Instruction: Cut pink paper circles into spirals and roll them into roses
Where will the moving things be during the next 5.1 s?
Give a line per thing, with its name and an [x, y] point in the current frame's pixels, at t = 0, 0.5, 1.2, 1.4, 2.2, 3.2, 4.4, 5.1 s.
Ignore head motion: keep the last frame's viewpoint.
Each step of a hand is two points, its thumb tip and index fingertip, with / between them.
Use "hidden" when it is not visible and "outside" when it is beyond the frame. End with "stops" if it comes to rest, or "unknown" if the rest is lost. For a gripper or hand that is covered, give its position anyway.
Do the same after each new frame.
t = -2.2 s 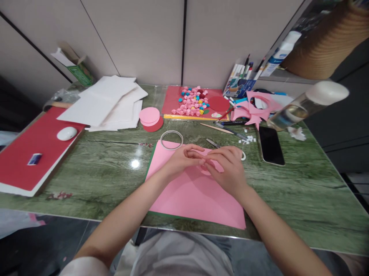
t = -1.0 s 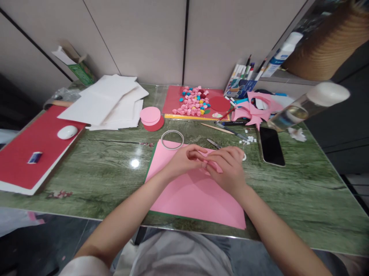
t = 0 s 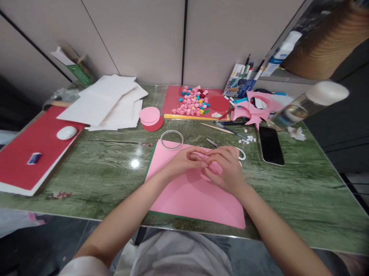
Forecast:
pink paper spiral: [208, 168] [206, 167] [206, 165] [207, 165] [205, 162] [205, 167] [204, 173] [203, 180]
left hand: [207, 166]/[208, 155] [205, 162]/[206, 152] [206, 161]/[205, 153] [206, 161]/[205, 153] [206, 156]/[205, 153] [208, 160]/[209, 161] [207, 166]/[206, 167] [206, 173]/[207, 170]
right hand: [206, 164]/[208, 165] [205, 164]/[206, 160] [206, 162]/[206, 159] [207, 161]/[207, 158] [208, 157]/[207, 153] [207, 159]/[207, 161] [206, 162]/[206, 166] [204, 173]/[206, 170]

